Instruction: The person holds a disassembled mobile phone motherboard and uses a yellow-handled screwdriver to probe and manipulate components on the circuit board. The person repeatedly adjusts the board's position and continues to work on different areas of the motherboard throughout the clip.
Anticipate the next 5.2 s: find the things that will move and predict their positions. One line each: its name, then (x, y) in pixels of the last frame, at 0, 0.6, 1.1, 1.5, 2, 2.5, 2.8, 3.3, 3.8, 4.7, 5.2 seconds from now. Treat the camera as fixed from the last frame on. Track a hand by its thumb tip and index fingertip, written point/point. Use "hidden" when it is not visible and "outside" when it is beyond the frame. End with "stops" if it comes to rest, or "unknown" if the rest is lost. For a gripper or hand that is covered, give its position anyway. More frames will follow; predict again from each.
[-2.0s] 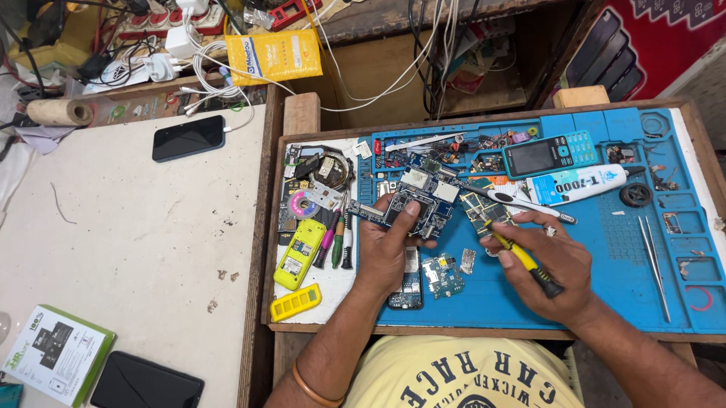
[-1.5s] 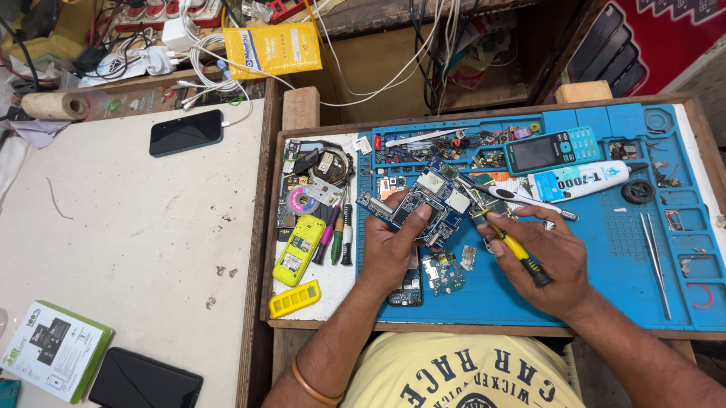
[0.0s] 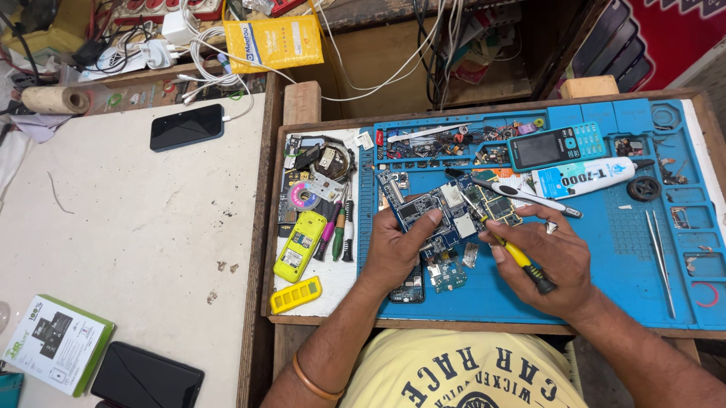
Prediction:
blue phone motherboard: (433, 215) (435, 219) (434, 219) (435, 220) (438, 222) (447, 228) (483, 196) (477, 194) stops
yellow and black screwdriver: (513, 249) (506, 266) (504, 270) (511, 266) (519, 250) (515, 239) (546, 218) (547, 215) (541, 218) (537, 221) (534, 223)
left hand: (436, 215)/(446, 214) (440, 216)/(447, 213) (426, 205)/(443, 217) (422, 205)/(440, 220) (405, 196)/(434, 222) (414, 202)/(444, 223) (442, 225)/(447, 207) (456, 236)/(452, 231) (455, 239)/(449, 242) (443, 226)/(443, 232) (439, 220)/(442, 226)
right hand: (497, 250)/(493, 225) (492, 262)/(481, 243) (490, 265)/(479, 250) (496, 262)/(488, 243) (504, 246)/(498, 229) (490, 240)/(485, 251) (532, 200)/(520, 210) (524, 199)/(507, 207) (520, 203)/(502, 212) (514, 211)/(503, 225) (509, 214)/(498, 224)

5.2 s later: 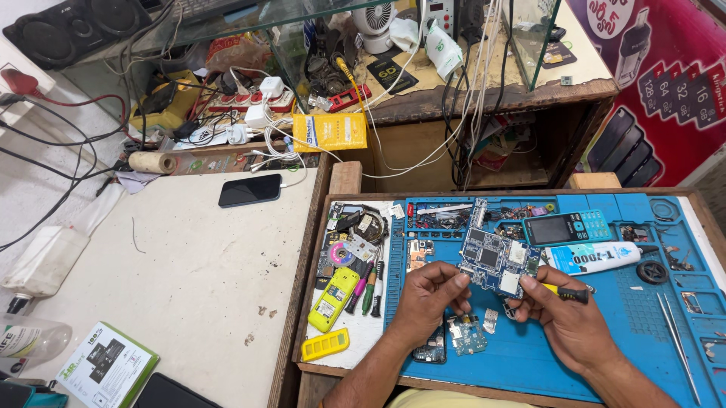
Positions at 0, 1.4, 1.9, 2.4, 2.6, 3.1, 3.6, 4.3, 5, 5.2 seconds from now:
blue phone motherboard: (495, 261) (471, 272) (474, 275) (480, 279) (480, 278) (489, 264) (496, 255) (491, 260) stops
yellow and black screwdriver: (552, 290) (537, 294) (544, 291) (543, 297) (543, 296) (555, 289) (561, 284) (554, 288) stops
left hand: (463, 278)/(466, 285) (451, 261)/(455, 265) (465, 274)/(467, 264) (470, 278)/(472, 270) (468, 277)/(470, 269) (448, 262)/(461, 255) (458, 272)/(460, 248) (462, 273)/(458, 253) (463, 278)/(458, 258) (462, 280)/(457, 260)
right hand: (529, 280)/(519, 289) (519, 294)/(507, 288) (525, 290)/(512, 282) (516, 298)/(512, 297) (516, 298)/(511, 296) (527, 287)/(523, 282) (535, 281)/(531, 275) (527, 286)/(524, 283) stops

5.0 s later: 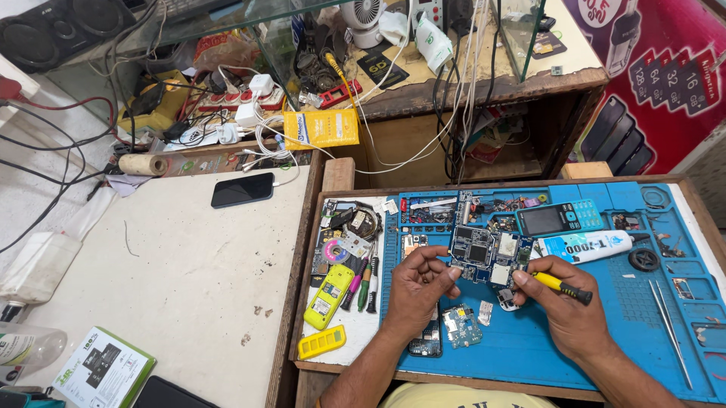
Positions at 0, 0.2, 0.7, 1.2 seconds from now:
blue phone motherboard: (485, 256) (485, 259) (471, 275) (461, 265)
left hand: (455, 273)/(450, 254) (454, 275)/(449, 256) (430, 256)/(442, 248) (435, 255)/(443, 259)
right hand: (520, 279)/(519, 277) (520, 280)/(518, 278) (509, 291)/(507, 289) (540, 272)/(534, 265)

